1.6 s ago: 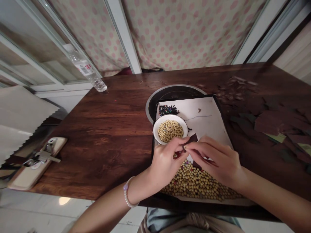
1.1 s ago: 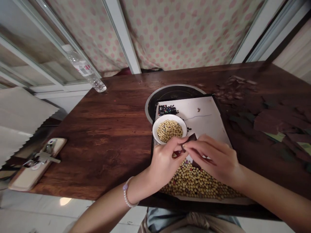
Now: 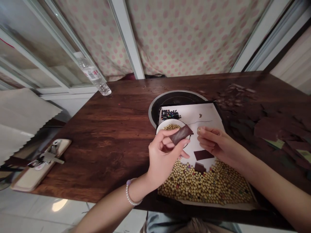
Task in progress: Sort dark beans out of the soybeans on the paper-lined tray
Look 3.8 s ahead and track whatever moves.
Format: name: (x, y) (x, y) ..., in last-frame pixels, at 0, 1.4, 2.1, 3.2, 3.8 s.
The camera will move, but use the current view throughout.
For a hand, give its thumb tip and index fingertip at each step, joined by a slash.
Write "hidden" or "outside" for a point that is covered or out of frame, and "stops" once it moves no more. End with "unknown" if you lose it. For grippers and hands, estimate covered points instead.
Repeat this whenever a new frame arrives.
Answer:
curled brown sandpaper piece: (181, 134) (172, 128) (173, 129) (177, 130) (182, 131)
left hand: (188, 141)/(179, 134) (176, 131)/(173, 129) (178, 131)/(175, 130) (180, 132)/(178, 131) (185, 135)/(182, 132)
right hand: (201, 132)/(205, 138) (189, 165)/(178, 168) (189, 177)/(172, 180) (187, 174)/(181, 178) (200, 161)/(204, 175)

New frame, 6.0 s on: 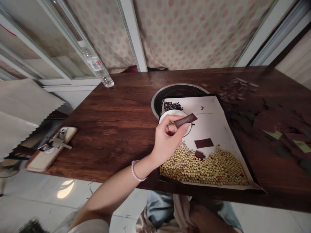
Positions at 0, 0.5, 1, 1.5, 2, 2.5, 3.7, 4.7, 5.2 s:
curled brown sandpaper piece: (185, 120) (184, 120) (176, 114) (178, 114) (182, 118) (192, 129) (184, 123) (171, 113) (173, 113)
left hand: (189, 125)/(185, 122) (189, 124)/(184, 121) (179, 117)/(176, 115) (181, 118)/(178, 116) (187, 124)/(182, 118) (193, 137)/(192, 130) (187, 129)/(183, 123) (176, 115)/(171, 115) (177, 117)/(173, 115)
right hand: (187, 232)/(181, 229) (172, 210)/(168, 197) (215, 184)/(210, 181) (196, 168)/(197, 175) (199, 147)/(196, 147) (196, 134)/(191, 131) (198, 121)/(196, 120) (196, 122)/(193, 121) (199, 160)/(198, 165)

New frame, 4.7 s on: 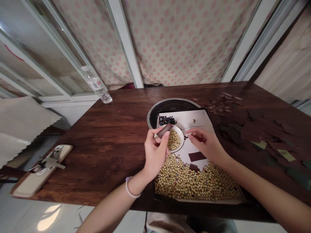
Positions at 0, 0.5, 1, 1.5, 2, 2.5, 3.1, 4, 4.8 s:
curled brown sandpaper piece: (165, 130) (166, 129) (170, 133) (173, 134) (175, 136) (184, 145) (184, 146) (162, 129) (160, 129)
left hand: (169, 132)/(165, 131) (170, 134)/(166, 131) (173, 136)/(169, 133) (177, 139)/(172, 136) (180, 141)/(176, 136) (186, 151)/(184, 146) (186, 153)/(186, 147) (165, 131)/(163, 127) (162, 132)/(162, 131)
right hand: (189, 136)/(186, 135) (194, 174)/(193, 180) (186, 183)/(180, 180) (182, 179)/(176, 183) (186, 169)/(184, 173) (193, 149)/(191, 146) (193, 150)/(196, 147) (186, 140)/(188, 141) (185, 162)/(183, 164)

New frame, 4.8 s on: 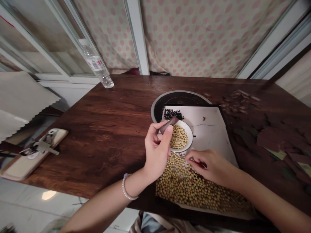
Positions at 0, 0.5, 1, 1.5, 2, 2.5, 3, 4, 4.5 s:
curled brown sandpaper piece: (169, 125) (183, 133) (197, 138) (196, 143) (206, 130) (235, 104) hidden hidden hidden
flat brown sandpaper piece: (207, 157) (207, 157) (207, 157) (207, 157) (207, 157) (207, 157) (198, 154) (217, 148) (207, 133)
left hand: (171, 129)/(170, 127) (187, 139)/(183, 135) (195, 156)/(183, 122) (185, 145)/(180, 117) (182, 137)/(171, 113) (181, 136)/(169, 113) (177, 131)/(168, 113) (213, 131)/(210, 135) (202, 117)/(213, 96)
right hand: (191, 164)/(188, 165) (192, 160)/(190, 167) (201, 136)/(201, 144) (201, 141)/(201, 140) (213, 127)/(217, 125) (237, 111)/(234, 109) (200, 167)/(201, 159) (216, 144)/(213, 145) (206, 140)/(206, 139)

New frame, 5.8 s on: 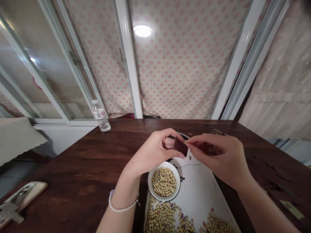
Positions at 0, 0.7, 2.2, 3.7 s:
flat brown sandpaper piece: (181, 147) (177, 148) (179, 145) (161, 129)
left hand: (185, 157)/(186, 145) (178, 149)/(183, 143) (176, 150)/(184, 143) (165, 136)/(167, 127)
right hand: (192, 149)/(188, 147) (184, 149)/(181, 150) (186, 150)/(183, 151) (179, 181)/(175, 181)

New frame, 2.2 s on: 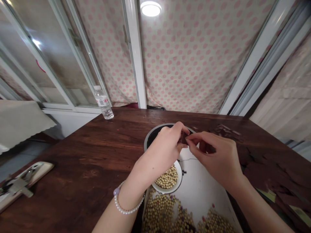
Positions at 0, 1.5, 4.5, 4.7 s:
flat brown sandpaper piece: (184, 138) (165, 120) (193, 147) (193, 144)
left hand: (181, 143)/(191, 137) (169, 128)/(172, 118) (194, 150)/(199, 144) (197, 150)/(200, 143)
right hand: (191, 145)/(188, 145) (180, 175)/(176, 175) (206, 152)/(201, 145) (202, 149)/(200, 145)

